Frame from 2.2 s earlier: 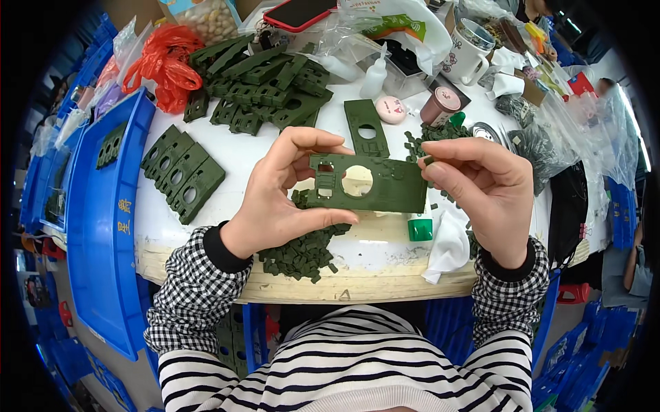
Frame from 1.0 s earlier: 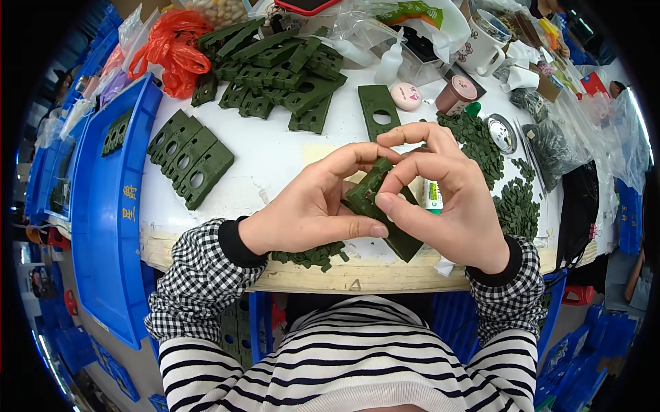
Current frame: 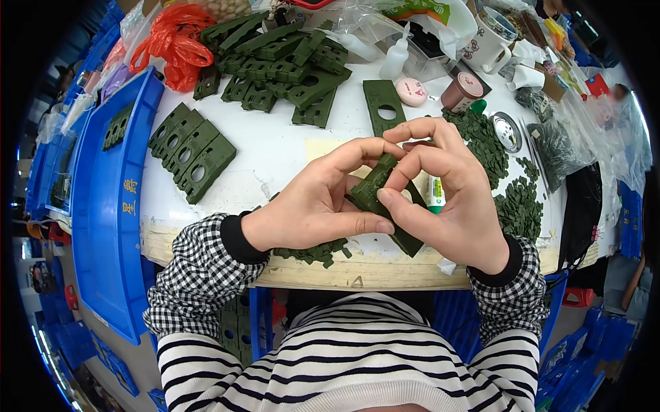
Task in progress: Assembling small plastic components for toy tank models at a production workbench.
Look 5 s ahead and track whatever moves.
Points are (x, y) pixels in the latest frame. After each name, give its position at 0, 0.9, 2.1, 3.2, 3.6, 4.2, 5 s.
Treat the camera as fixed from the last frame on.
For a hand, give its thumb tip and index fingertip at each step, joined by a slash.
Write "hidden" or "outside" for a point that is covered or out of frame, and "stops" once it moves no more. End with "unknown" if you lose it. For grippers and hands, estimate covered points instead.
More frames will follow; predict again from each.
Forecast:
green plastic tank hull: (388, 204) (393, 227) (340, 172) (353, 139) (348, 134) (350, 135) (355, 145)
tiny green plastic fitting: hidden hidden hidden (474, 162) (409, 172) (407, 177) hidden
left hand: (387, 224)/(402, 153) (377, 241)/(408, 161) (363, 218)/(363, 133) (375, 173)/(372, 103) (367, 165)/(362, 97) (372, 169)/(364, 96) (378, 186)/(374, 111)
right hand: (390, 197)/(402, 191) (391, 209)/(396, 176) (496, 182)/(504, 174) (488, 173)/(484, 159) (418, 180)/(411, 162) (414, 185)/(417, 178) (408, 196)/(415, 188)

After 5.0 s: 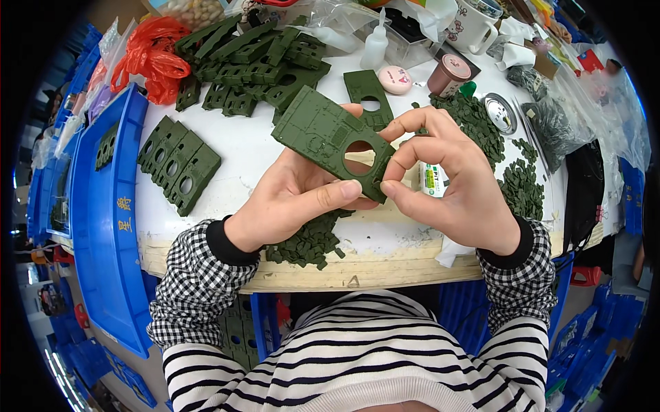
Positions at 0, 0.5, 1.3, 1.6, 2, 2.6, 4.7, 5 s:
green plastic tank hull: (334, 142) (333, 143) (333, 143) (333, 144) (322, 135) (320, 139) (237, 171) (241, 174)
left hand: (360, 184)/(353, 105) (359, 184)/(356, 106) (360, 188)/(355, 108) (360, 187)/(351, 104) (352, 178)/(340, 88) (352, 181)/(334, 89) (232, 167)/(228, 153) (231, 170)/(227, 156)
right hand: (395, 191)/(401, 182) (395, 192)/(401, 182) (397, 193)/(403, 183) (395, 192)/(403, 182) (391, 192)/(391, 166) (391, 183)/(394, 163) unknown

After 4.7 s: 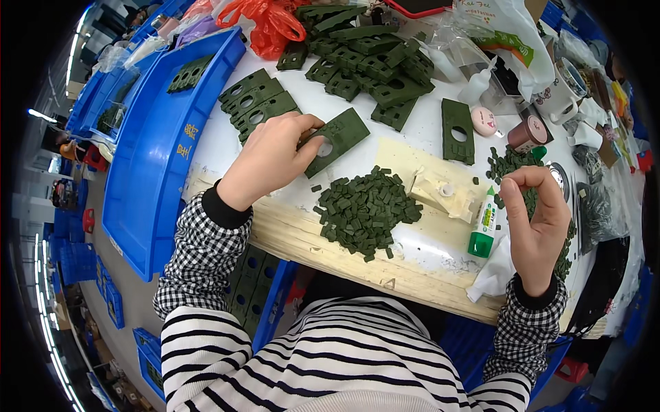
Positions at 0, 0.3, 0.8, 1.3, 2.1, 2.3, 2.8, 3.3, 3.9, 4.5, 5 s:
green plastic tank hull: (270, 119) (270, 119) (281, 132) (400, 105) (452, 164) (451, 165) (451, 166) (451, 168) (452, 176) stops
small round green hatch cover: hidden hidden hidden hidden (505, 162) (487, 168) (482, 168) (480, 168) hidden hidden hidden
left hand: (318, 139)/(318, 125) (316, 141)/(315, 127) (274, 150)/(263, 136) (345, 129)/(340, 81) (410, 186)/(440, 136) (410, 187)/(439, 138) unknown

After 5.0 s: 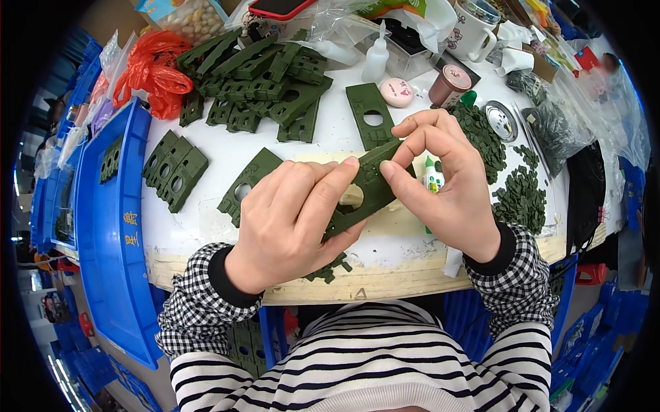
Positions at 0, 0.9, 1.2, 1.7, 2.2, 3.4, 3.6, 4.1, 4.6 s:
green plastic tank hull: (363, 190) (362, 157) (301, 110) (321, 125) (333, 138) (372, 207) stops
small rectangular green plastic piece: hidden hidden hidden (346, 265) (396, 244) (399, 181) hidden hidden hidden
left hand: (349, 208)/(355, 162) (348, 203)/(321, 112) (317, 151)/(252, 86) (332, 169)/(272, 97) (304, 152)/(283, 85) (366, 227)/(368, 137) (368, 228)/(371, 141) (370, 228)/(376, 143) (371, 228)/(376, 145)
right hand: (388, 172)/(401, 165) (424, 148)/(427, 121) (410, 181)/(416, 170) (356, 267)/(355, 260) (398, 255)/(412, 236) (403, 192)/(403, 184) (384, 204)/(389, 195) (375, 205)/(380, 201) (375, 203)/(380, 198)

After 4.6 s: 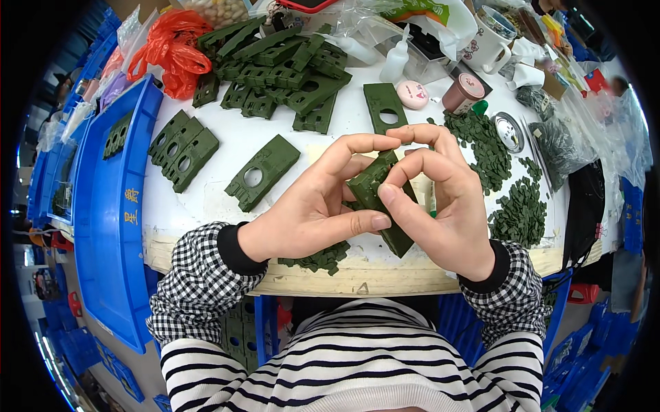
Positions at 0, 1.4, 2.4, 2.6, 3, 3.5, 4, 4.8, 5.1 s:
green plastic tank hull: (384, 202) (358, 208) (360, 166) (366, 169) (364, 160) (336, 134) (353, 148) (363, 163) (364, 165)
tiny green plastic fitting: hidden hidden (483, 162) (428, 157) (415, 172) (414, 172) (425, 163) hidden hidden
left hand: (382, 220)/(393, 140) (340, 157)/(377, 140) (301, 110)/(370, 119) (303, 109)/(376, 127) (278, 119)/(366, 115) (347, 160)/(342, 101) (363, 170)/(356, 114) (374, 190)/(367, 128) (368, 195)/(374, 133)
right hand: (388, 196)/(394, 192) (522, 178)/(525, 177) (484, 167)/(482, 151) (446, 170)/(443, 159) (424, 179)/(423, 166) (420, 177)/(417, 164) (434, 170)/(428, 161) (420, 196)/(422, 190) (420, 197)/(423, 191)

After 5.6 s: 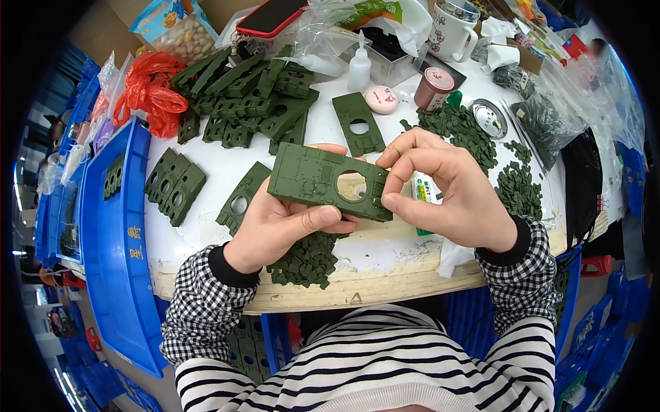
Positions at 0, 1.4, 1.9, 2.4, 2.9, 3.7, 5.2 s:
green plastic tank hull: (331, 181) (331, 183) (332, 183) (335, 185) (227, 140) (179, 194) (230, 187)
left hand: (340, 209)/(335, 146) (342, 212)/(335, 147) (343, 215)/(337, 147) (341, 218)/(343, 142) (236, 170)/(218, 115) (174, 208)/(171, 174) (204, 180)/(203, 168)
right hand: (390, 206)/(397, 198) (392, 208)/(400, 198) (394, 205)/(403, 194) (394, 196)/(399, 176) (422, 167)/(423, 154) (406, 190)/(411, 186) (392, 215)/(400, 209)

